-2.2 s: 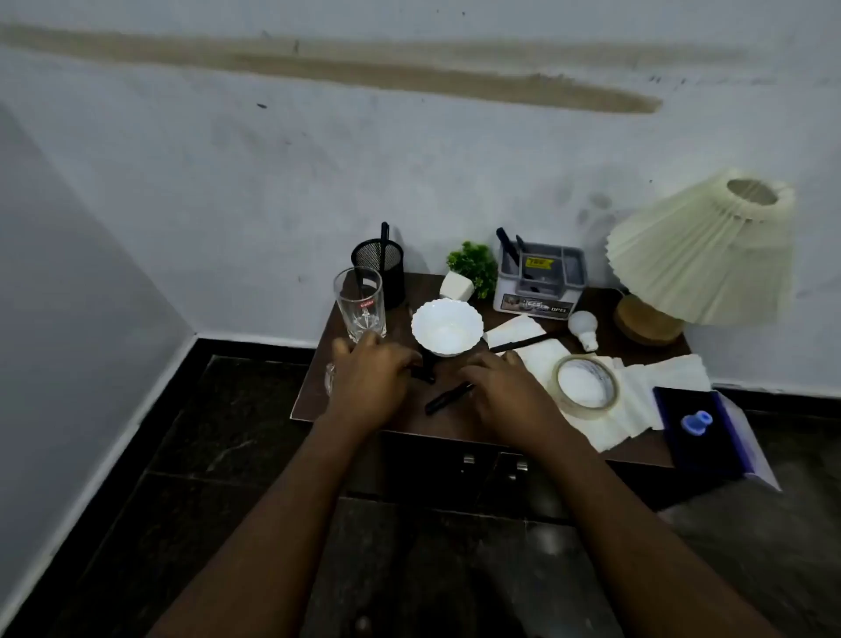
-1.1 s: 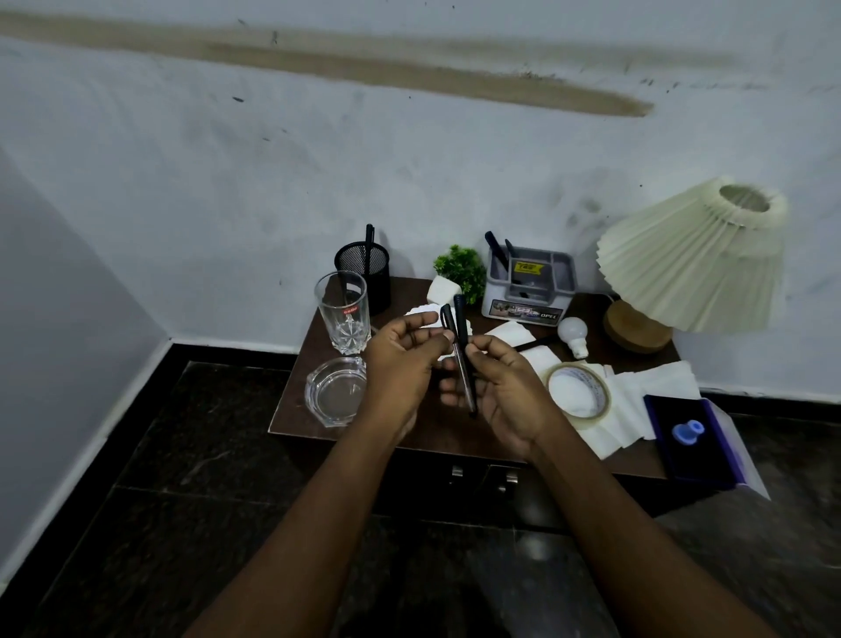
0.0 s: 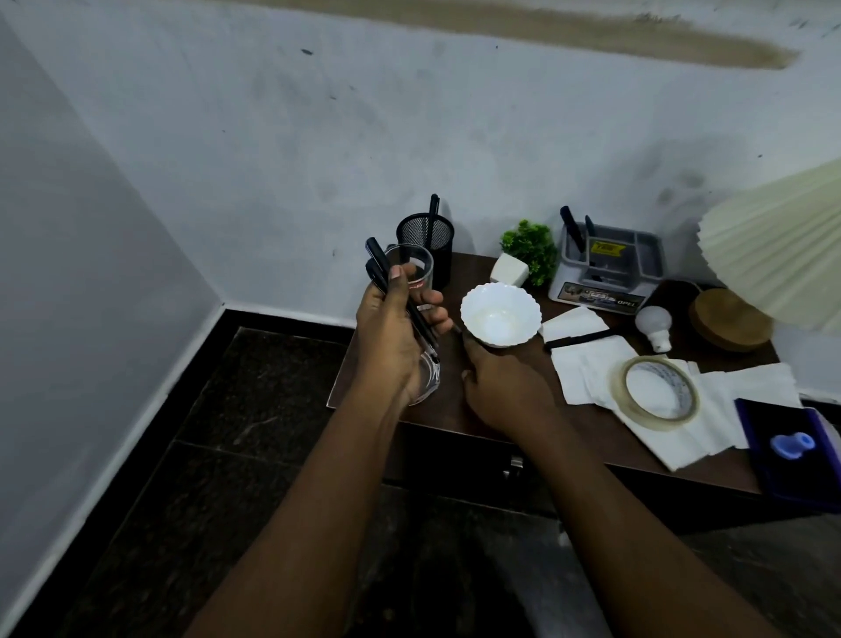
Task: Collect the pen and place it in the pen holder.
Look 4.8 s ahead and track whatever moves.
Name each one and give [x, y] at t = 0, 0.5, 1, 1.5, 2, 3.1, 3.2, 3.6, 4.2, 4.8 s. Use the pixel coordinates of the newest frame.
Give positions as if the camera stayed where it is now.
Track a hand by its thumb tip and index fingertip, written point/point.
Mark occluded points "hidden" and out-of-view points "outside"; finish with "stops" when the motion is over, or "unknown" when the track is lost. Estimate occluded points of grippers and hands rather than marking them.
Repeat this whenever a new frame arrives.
bunch of dark pens: [402, 297] [433, 297] [510, 320] [505, 334] [500, 334] [513, 318] [505, 313] [493, 308] [474, 300] [467, 291]
slim black pen: hidden [483, 367] [542, 335] [520, 327] [510, 329] hidden hidden hidden hidden hidden
dark blue-capped pen: [580, 339] [580, 339] [583, 339] [587, 338] [559, 361] [533, 329] [525, 323] [518, 313] hidden hidden
grey pen with white cap: [590, 228] [590, 228] [590, 228] [590, 228] [590, 228] [590, 228] [594, 223] [613, 201] [516, 270] [499, 282]
left hand: [398, 269]/[419, 269] [432, 263]/[447, 276] [525, 318]/[540, 330] [529, 327]/[544, 324] [523, 317]/[530, 327] [532, 295]/[542, 292] [520, 289]/[531, 284] [508, 282]/[519, 278] [495, 277]/[496, 261] [487, 271]/[486, 258]
right hand: [466, 368]/[461, 326] [503, 377]/[504, 375] [561, 298]/[558, 314] [562, 373]/[552, 334] [568, 361]/[559, 355] [615, 244]/[603, 226] [605, 225]/[602, 195] [624, 184]/[620, 176] [564, 292]/[563, 280] [524, 328]/[518, 322]

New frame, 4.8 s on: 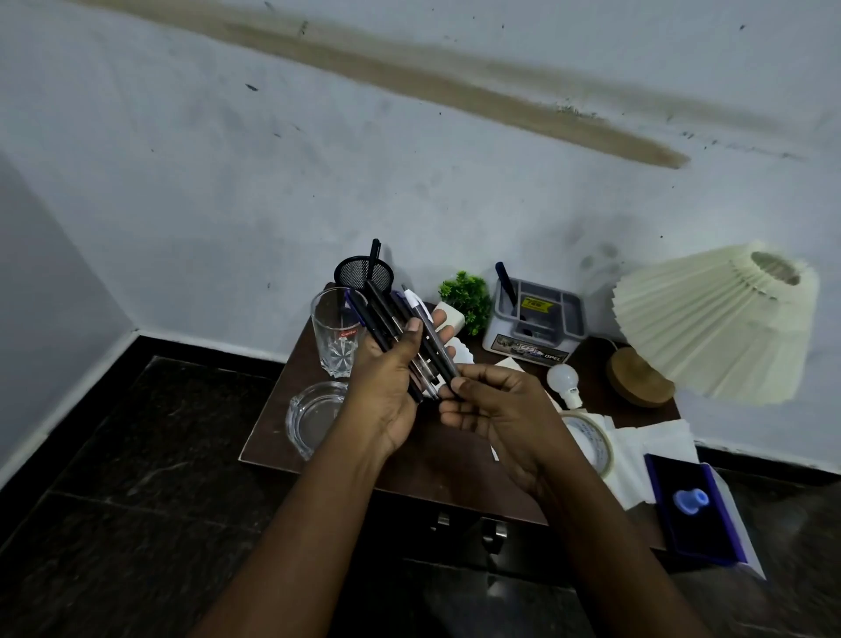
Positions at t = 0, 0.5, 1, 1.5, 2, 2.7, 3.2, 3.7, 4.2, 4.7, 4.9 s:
bunch of dark pens: [399, 342] [401, 341] [392, 335] [391, 331] [388, 330] [391, 328] [387, 318] [456, 354] [381, 318] [351, 302] [330, 294]
grey pen with white cap: [431, 335] [428, 328] [413, 318] [408, 313] [406, 313] [409, 311] hidden hidden hidden hidden hidden
dark blue pen: [507, 285] [507, 285] [507, 285] [507, 285] [507, 285] [507, 267] [505, 227] [492, 359] [408, 325] [375, 303] [357, 297]
left hand: [420, 324]/[421, 309] [428, 327]/[432, 313] [423, 324]/[425, 306] [425, 325]/[423, 307] [422, 324]/[419, 307] [422, 330]/[415, 314] [421, 329]/[422, 311] [471, 375]/[481, 354] [404, 334]/[407, 322] [373, 314]/[376, 300] [353, 307]/[354, 297]
right hand: [453, 383]/[448, 378] [457, 374]/[457, 367] [453, 385]/[455, 379] [448, 391]/[449, 379] [522, 334]/[514, 328] [528, 257]/[520, 246] [509, 236]/[507, 216] [511, 331]/[514, 311] [470, 366]/[457, 350] [461, 439]/[477, 391] [468, 426]/[476, 383]

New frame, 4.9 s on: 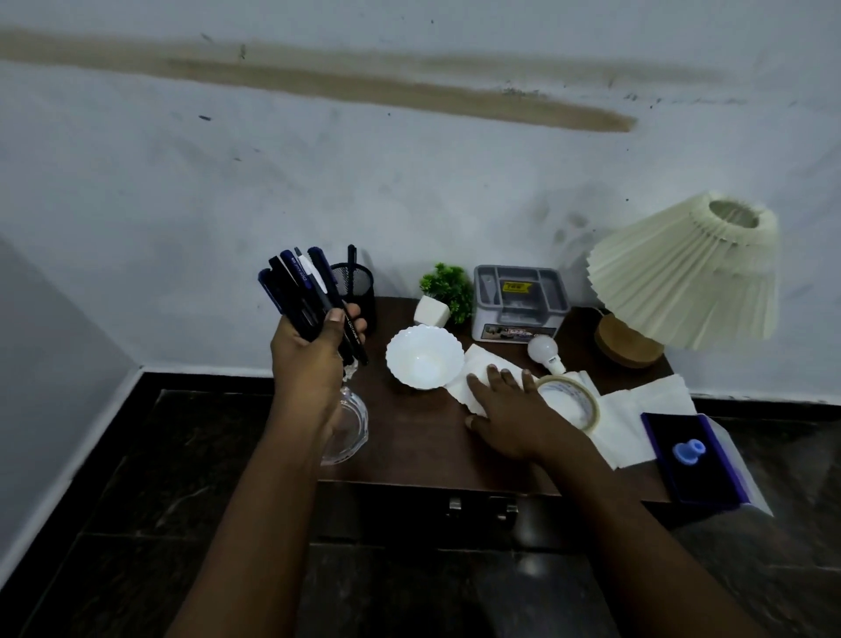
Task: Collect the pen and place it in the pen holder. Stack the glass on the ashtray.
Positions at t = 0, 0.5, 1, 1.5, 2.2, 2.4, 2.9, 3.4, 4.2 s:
bunch of dark pens: [313, 305] [374, 339] [390, 357] [366, 160] [345, 264] [351, 268] [358, 269] [351, 270] [345, 274]
dark blue pen: [339, 304] [390, 337] hidden hidden hidden hidden hidden hidden hidden
left hand: [337, 314]/[336, 304] [388, 346]/[398, 334] [400, 365]/[410, 357] [334, 222]/[332, 199] [344, 264]/[339, 266] [345, 261]/[337, 262] [349, 268]/[341, 234] [350, 272]/[345, 252] [345, 301]/[298, 267]
right hand: [468, 412]/[471, 370] [398, 317]/[411, 289] [359, 324]/[347, 313] [347, 137]/[337, 117] [328, 251]/[319, 230] [336, 244]/[330, 224] [363, 225]/[368, 215] [358, 260]/[353, 248] [365, 336]/[356, 339]

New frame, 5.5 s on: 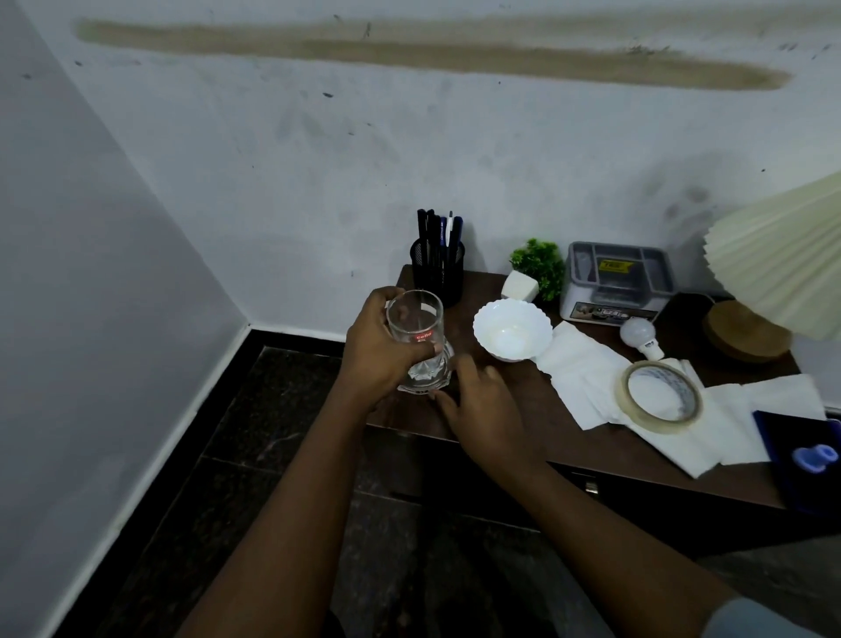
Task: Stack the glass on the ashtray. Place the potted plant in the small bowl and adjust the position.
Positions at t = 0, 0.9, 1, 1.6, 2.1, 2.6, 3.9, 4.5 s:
small green plant in white pot: [534, 271] [534, 271] [527, 269] [508, 269] [525, 282] [503, 318] [516, 272] [519, 269]
small white scalloped bowl: [513, 330] [508, 334] [511, 335] [506, 336] [515, 337] [506, 344] [516, 290] [517, 291]
left hand: [443, 348]/[412, 300] [498, 373]/[506, 333] [509, 369]/[508, 336] [524, 369]/[510, 361] [520, 371]/[484, 319] [518, 366]/[495, 321] [532, 314]/[498, 280] [548, 324]/[513, 295]
right hand: [437, 397]/[454, 375] [562, 313]/[548, 302] [547, 276]/[546, 263] [507, 275]/[518, 256] [527, 299]/[549, 247] [520, 345]/[520, 317] [572, 332]/[553, 330] [629, 319]/[639, 278]

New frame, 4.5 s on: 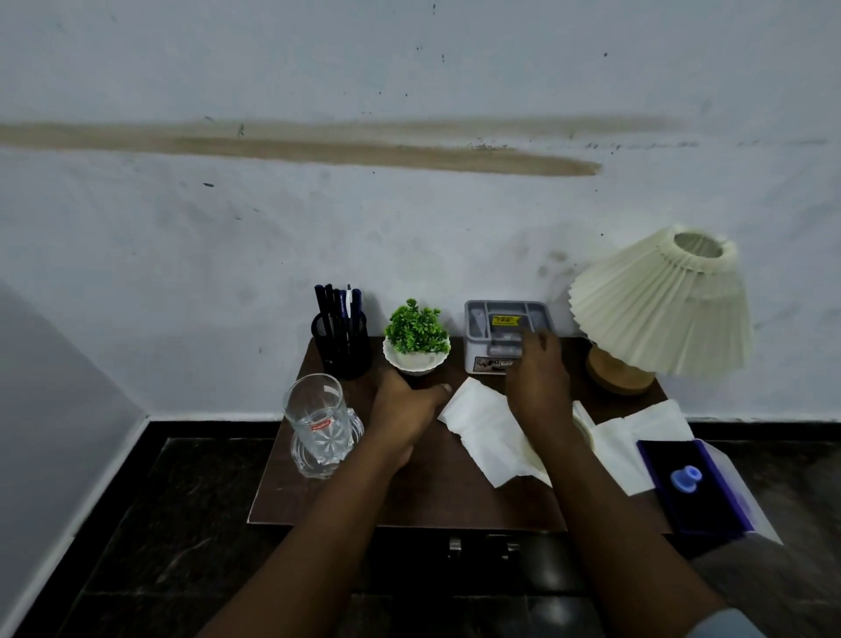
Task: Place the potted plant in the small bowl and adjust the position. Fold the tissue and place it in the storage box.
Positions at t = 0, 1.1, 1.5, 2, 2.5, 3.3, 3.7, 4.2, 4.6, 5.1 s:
grey compartment storage box: [507, 335] [414, 475] [413, 470] [418, 463] [432, 461] [431, 529] stops
white paper tissue: [488, 429] [488, 429] [488, 429] [510, 414] [507, 404] [531, 313] [483, 336] [457, 474] [471, 411] [486, 422]
left hand: [449, 386]/[416, 361] [387, 481]/[397, 461] [378, 476]/[388, 459] [375, 469]/[390, 458] [393, 467]/[405, 453] [475, 424]/[477, 390] [499, 396]/[495, 351] [457, 386]/[449, 332] [434, 365]/[432, 322] [450, 370]/[453, 329]
right hand: [523, 370]/[525, 332] [452, 497]/[439, 489] [560, 436]/[561, 410] [549, 435]/[557, 417] [539, 404]/[536, 407] [551, 253]/[544, 260] [507, 266]/[499, 282] [519, 334]/[473, 394] [508, 356]/[515, 350] [511, 355]/[509, 328]

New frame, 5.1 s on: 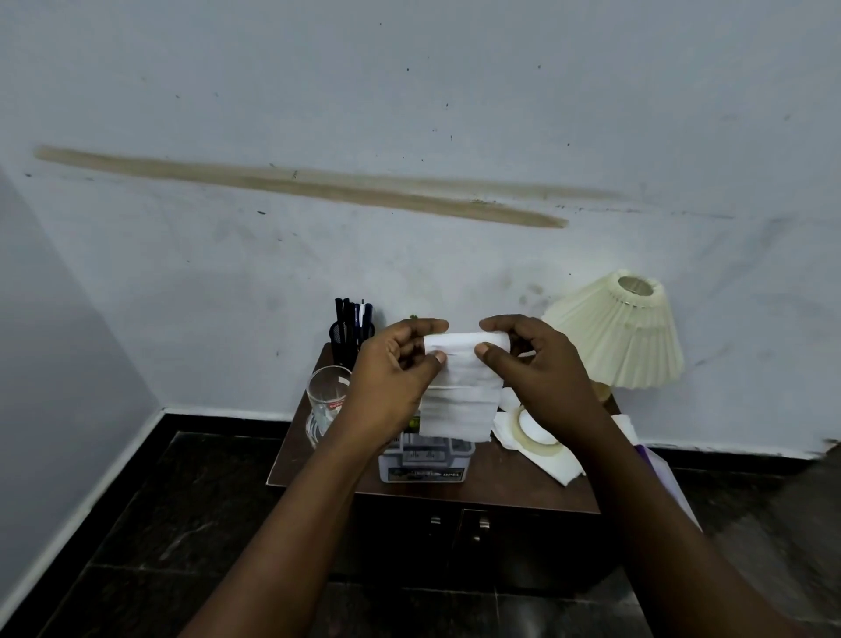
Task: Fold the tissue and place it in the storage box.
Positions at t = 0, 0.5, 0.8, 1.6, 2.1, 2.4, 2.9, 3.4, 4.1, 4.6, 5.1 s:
white paper tissue: [463, 384] [459, 371] [455, 385] [455, 385] [457, 374] [458, 371] [434, 368] [448, 352] [469, 343] [471, 349] [469, 359]
left hand: [440, 355]/[445, 326] [465, 369]/[453, 347] [452, 365]/[453, 357] [427, 363]/[434, 353] [442, 369]/[429, 335] [443, 369]/[430, 332] [423, 364]/[405, 338] [428, 339]/[432, 345] [424, 350]/[428, 346] [420, 355]/[402, 341] [413, 322]/[425, 336]
right hand: [484, 345]/[484, 328] [490, 330]/[491, 336] [503, 312]/[476, 329] [511, 374]/[481, 370] [503, 338]/[494, 322] [474, 338]/[449, 341] [433, 415]/[436, 335] [475, 339]/[454, 346] [524, 328]/[507, 319] [517, 331]/[517, 333] [531, 333]/[524, 328]

